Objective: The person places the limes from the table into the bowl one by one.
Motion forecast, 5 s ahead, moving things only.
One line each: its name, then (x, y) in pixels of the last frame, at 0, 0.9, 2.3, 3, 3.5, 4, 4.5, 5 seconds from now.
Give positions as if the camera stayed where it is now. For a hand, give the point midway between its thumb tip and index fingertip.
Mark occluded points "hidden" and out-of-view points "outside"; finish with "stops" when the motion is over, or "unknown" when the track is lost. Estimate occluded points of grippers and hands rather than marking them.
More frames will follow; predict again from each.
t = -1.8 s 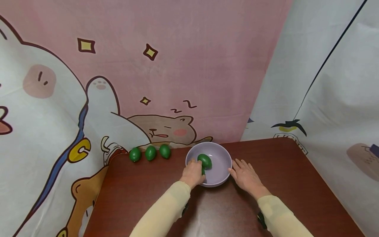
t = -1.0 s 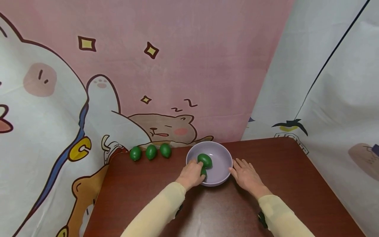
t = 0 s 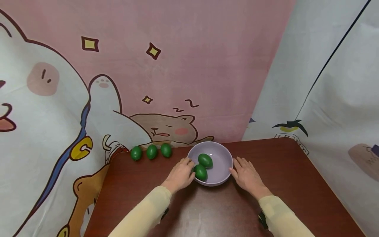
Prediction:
left hand: (198, 170) (182, 165) (167, 159) (169, 155) (170, 153) stops

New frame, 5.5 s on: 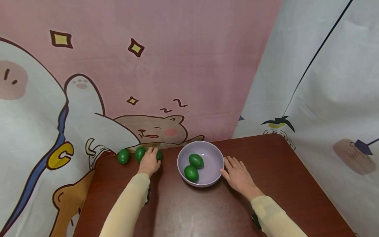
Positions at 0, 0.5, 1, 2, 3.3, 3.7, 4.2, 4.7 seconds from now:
green lime: (156, 155) (157, 159) (159, 163) (160, 166) (160, 168) (161, 168) (163, 165) (166, 161)
left hand: (163, 155) (164, 159) (165, 162) (165, 166) (166, 168) (166, 167) (168, 164) (171, 160)

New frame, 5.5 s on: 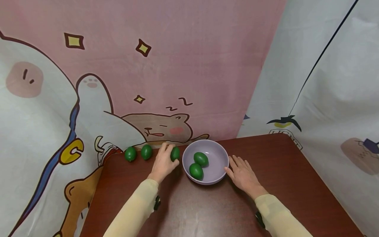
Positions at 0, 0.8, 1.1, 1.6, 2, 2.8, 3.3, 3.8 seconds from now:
green lime: (175, 154) (180, 153) (181, 154) (185, 154) (186, 155) (190, 157) stops
left hand: (180, 153) (185, 153) (187, 153) (190, 154) (192, 154) (196, 157) stops

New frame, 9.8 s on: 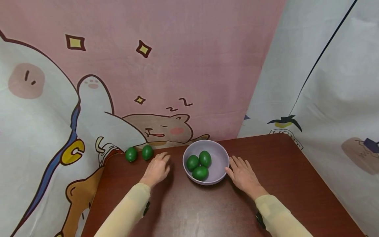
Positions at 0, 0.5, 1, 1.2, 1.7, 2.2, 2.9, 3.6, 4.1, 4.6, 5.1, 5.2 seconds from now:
left hand: (173, 161) (168, 160) (164, 158) (162, 157) (159, 155) (155, 154) (153, 153) (153, 151) (153, 152) stops

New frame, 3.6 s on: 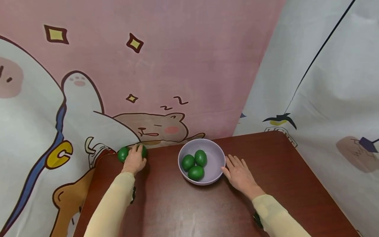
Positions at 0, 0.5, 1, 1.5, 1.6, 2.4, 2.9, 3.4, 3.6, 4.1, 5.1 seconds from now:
green lime: (142, 152) (142, 153) (143, 152) (144, 154) (144, 155) (145, 158) (147, 160) (148, 162) (148, 163) (150, 165) (154, 168)
left hand: (146, 152) (147, 152) (147, 152) (147, 154) (148, 155) (149, 158) (151, 159) (152, 161) (153, 162) (155, 164) (159, 167)

